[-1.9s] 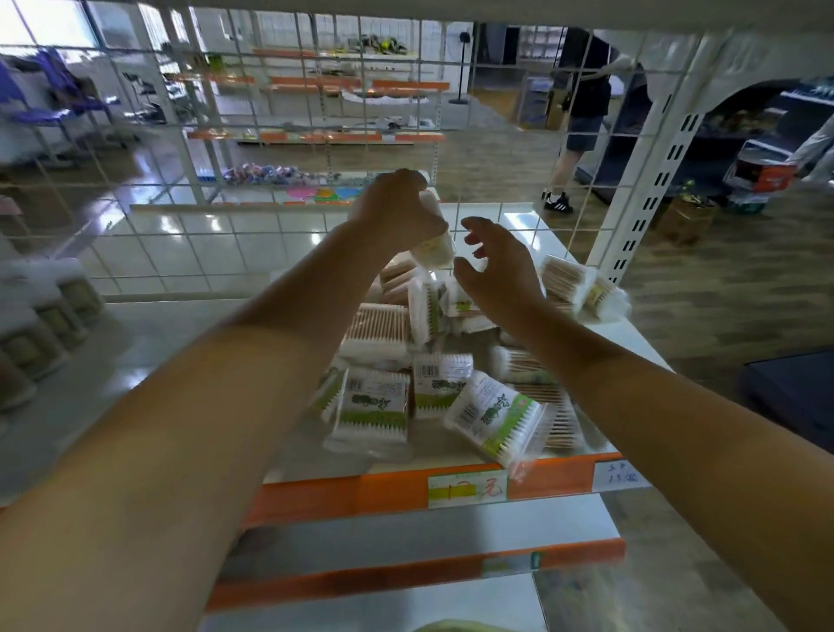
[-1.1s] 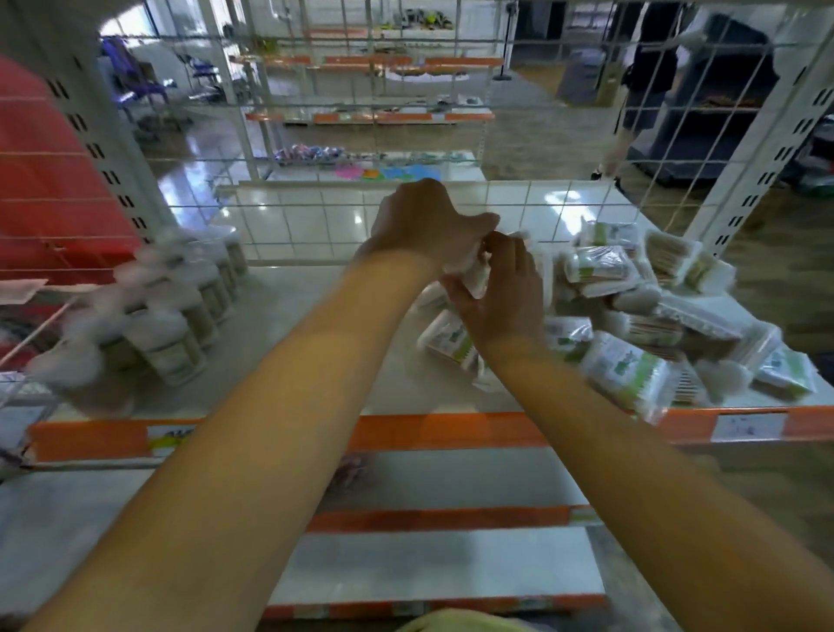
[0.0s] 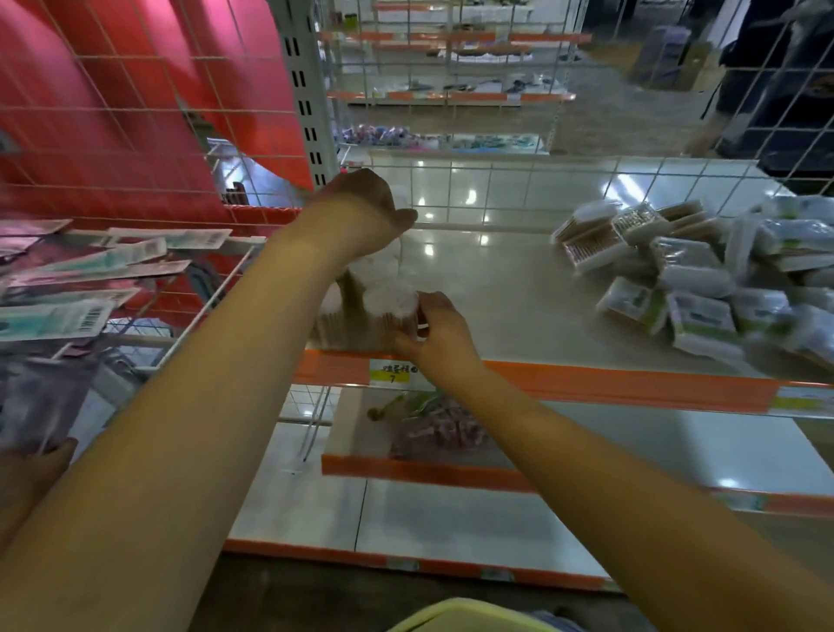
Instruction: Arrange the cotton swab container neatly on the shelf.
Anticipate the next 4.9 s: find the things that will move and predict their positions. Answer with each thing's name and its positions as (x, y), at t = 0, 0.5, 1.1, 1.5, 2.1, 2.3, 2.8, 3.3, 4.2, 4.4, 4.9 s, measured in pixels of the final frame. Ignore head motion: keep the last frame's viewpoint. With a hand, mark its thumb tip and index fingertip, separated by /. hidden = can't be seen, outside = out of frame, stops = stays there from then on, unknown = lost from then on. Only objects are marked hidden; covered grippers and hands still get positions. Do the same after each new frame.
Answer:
heart-shaped cotton swab container: (390, 314) (371, 316) stops
left hand: (415, 204)/(387, 224) (404, 199)/(386, 221) (400, 200)/(381, 226) (382, 217)/(361, 246) (438, 218)/(421, 237) (475, 220)/(459, 229) (596, 217)/(574, 225) (696, 215)/(672, 222) outside/(828, 238) outside/(816, 249) outside/(800, 257)
right hand: (385, 324)/(399, 306) (369, 332)/(382, 298) (363, 332)/(377, 300) (377, 297)/(373, 295) (411, 287)/(415, 271) (453, 272)/(455, 256) (596, 261)/(591, 233) (716, 241)/(704, 216) outside outside outside/(825, 251)

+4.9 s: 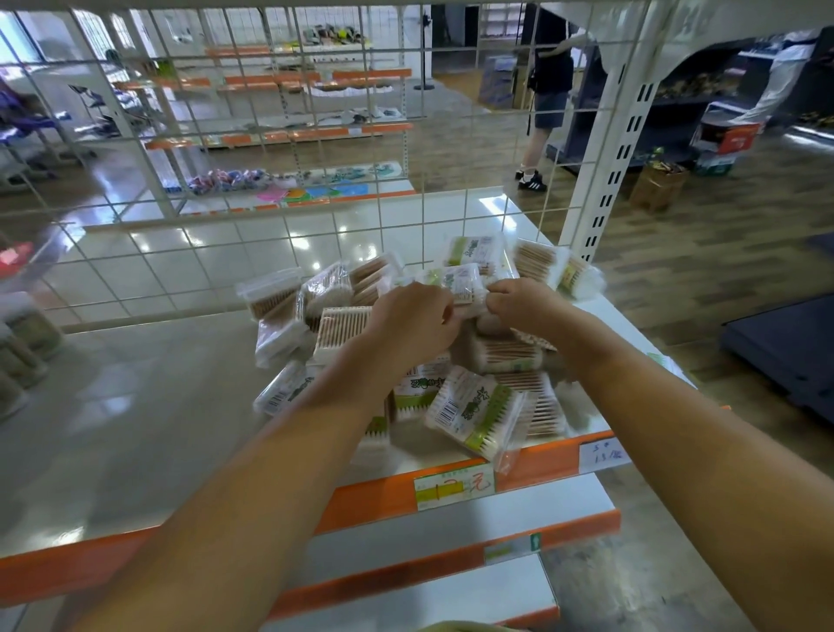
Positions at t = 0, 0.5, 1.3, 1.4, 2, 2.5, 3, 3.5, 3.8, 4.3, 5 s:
heart-shaped cotton swab container: (490, 322) (485, 306) (462, 270) (448, 270) (242, 308) (110, 347) (88, 323) (62, 320) (52, 318) (62, 320) (60, 316)
left hand: (460, 304)/(445, 314) (464, 302)/(450, 302) (464, 306)/(432, 242) (465, 309)/(426, 246) (282, 327)/(237, 292) (142, 358)/(103, 342) (111, 333)/(59, 326) (91, 345)/(24, 326) (95, 357)/(78, 336) (122, 345)/(102, 312) (117, 333)/(110, 311)
right hand: (492, 300)/(488, 295) (494, 321)/(489, 286) (449, 288)/(457, 256) (438, 285)/(444, 255) (242, 323)/(263, 274) (184, 363)/(191, 321) (166, 380)/(175, 340) (194, 373)/(200, 338) (176, 377)/(181, 340) (194, 377)/(196, 344) (206, 376)/(208, 342)

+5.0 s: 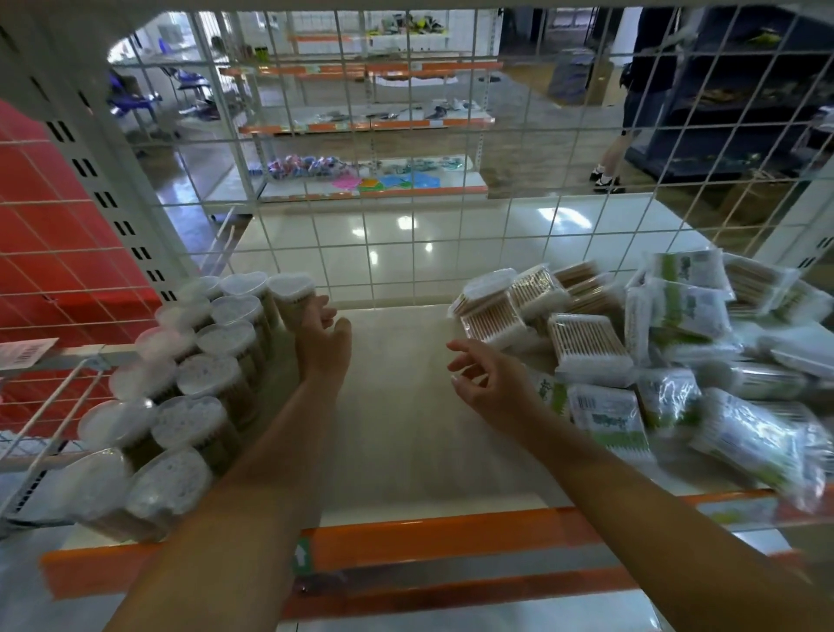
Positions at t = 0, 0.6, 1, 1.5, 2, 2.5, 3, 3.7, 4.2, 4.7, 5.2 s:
heart-shaped cotton swab container: (756, 379) (756, 379) (756, 379) (756, 379) (745, 376) (745, 375) (778, 370) (753, 346) (668, 324) (447, 359) (298, 356)
left hand: (341, 320)/(329, 297) (483, 296)/(476, 266) (592, 304)/(589, 269) (744, 348)/(744, 319) (754, 406)/(737, 395) (739, 396)/(723, 404) (735, 364)/(743, 371) (765, 374)/(716, 327) (652, 366)/(627, 316) (400, 283)/(376, 268) (244, 287)/(233, 276)
right hand: (451, 372)/(445, 338) (529, 313)/(523, 274) (612, 318)/(597, 285) (751, 329)/(740, 300) (735, 383)/(725, 362) (735, 382)/(726, 350) (751, 360)/(752, 314) (763, 322)/(741, 313) (637, 350)/(672, 269) (429, 385)/(455, 319) (293, 381)/(322, 315)

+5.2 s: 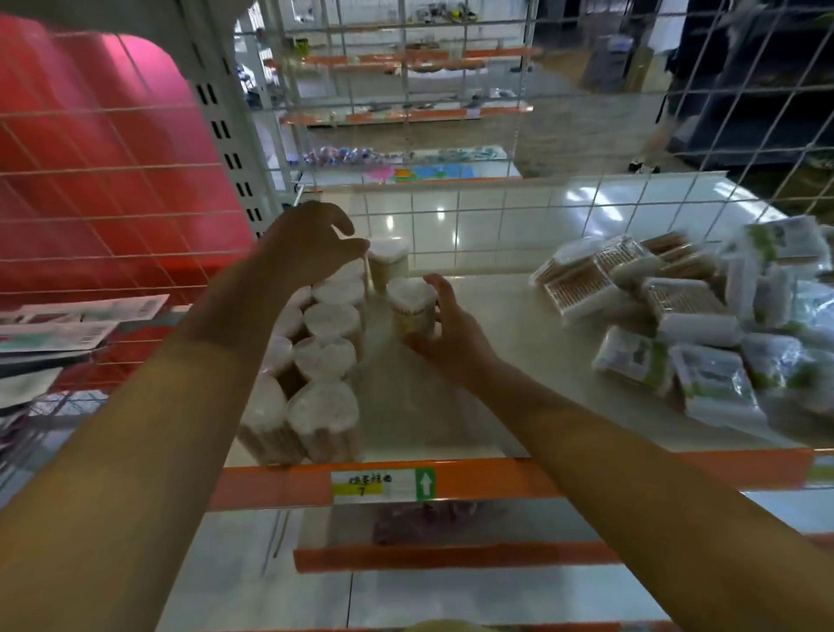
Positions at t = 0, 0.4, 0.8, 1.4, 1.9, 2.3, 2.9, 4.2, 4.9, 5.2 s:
heart-shaped cotton swab container: (412, 308) (389, 289) (388, 285) (387, 283) (391, 288) (392, 284) stops
left hand: (371, 239)/(354, 231) (340, 244)/(331, 238) (338, 239)/(333, 237) (354, 244)/(348, 242) (387, 253)/(379, 244) (472, 260)/(462, 242) (653, 294)/(658, 269) outside outside outside
right hand: (399, 334)/(424, 274) (386, 306)/(412, 249) (381, 301)/(415, 246) (378, 300)/(411, 245) (392, 297)/(417, 245) (479, 284)/(468, 248) (663, 295)/(631, 280) outside outside outside

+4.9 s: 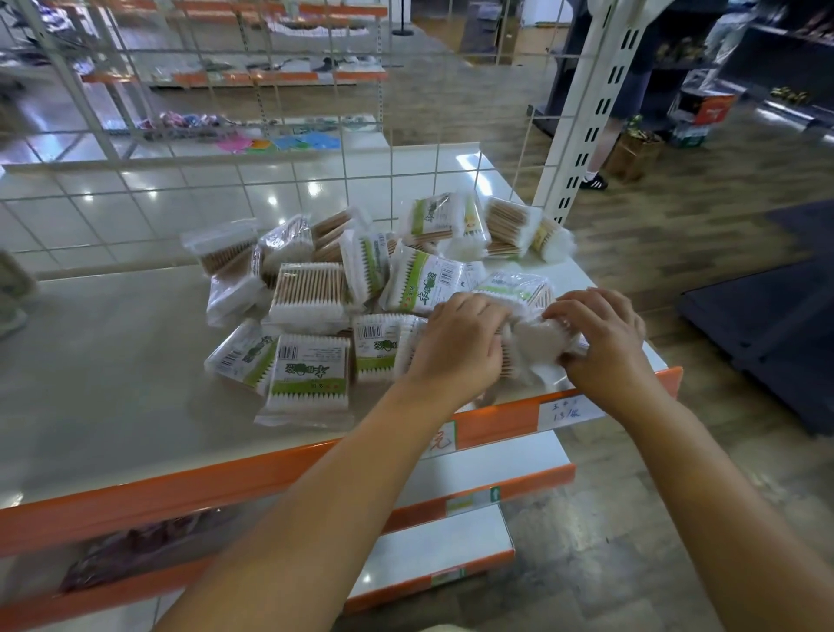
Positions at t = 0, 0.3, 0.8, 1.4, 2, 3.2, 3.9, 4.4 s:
heart-shaped cotton swab container: (543, 344) (542, 304) (475, 277) (207, 304) outside outside outside outside
left hand: (494, 328)/(512, 306) (488, 324)/(501, 297) (475, 321)/(440, 264) (254, 333)/(202, 268) outside outside outside outside
right hand: (565, 364)/(544, 321) (532, 335)/(547, 285) (474, 281)/(483, 256) (220, 338)/(226, 289) (66, 333)/(124, 300) (33, 369)/(98, 326) (49, 369)/(117, 328) (57, 366)/(127, 323)

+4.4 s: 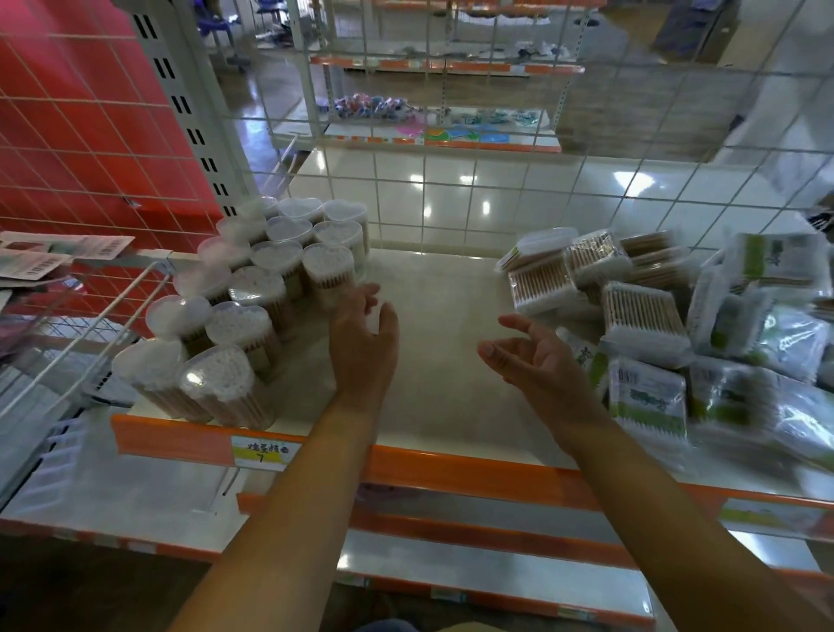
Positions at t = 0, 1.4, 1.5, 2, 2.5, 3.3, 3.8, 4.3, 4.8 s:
heart-shaped cotton swab container: hidden outside outside outside (823, 273) outside outside (670, 258) (412, 307)
left hand: (386, 299)/(379, 284) (790, 369)/(793, 319) (797, 361)/(810, 312) outside (824, 304)/(794, 303) outside outside/(820, 222) (636, 282)/(656, 208) (384, 245)/(395, 205)
right hand: (481, 347)/(491, 313) (830, 363)/(822, 316) outside outside (800, 292)/(800, 296) outside outside (668, 274)/(670, 189) (423, 306)/(408, 291)

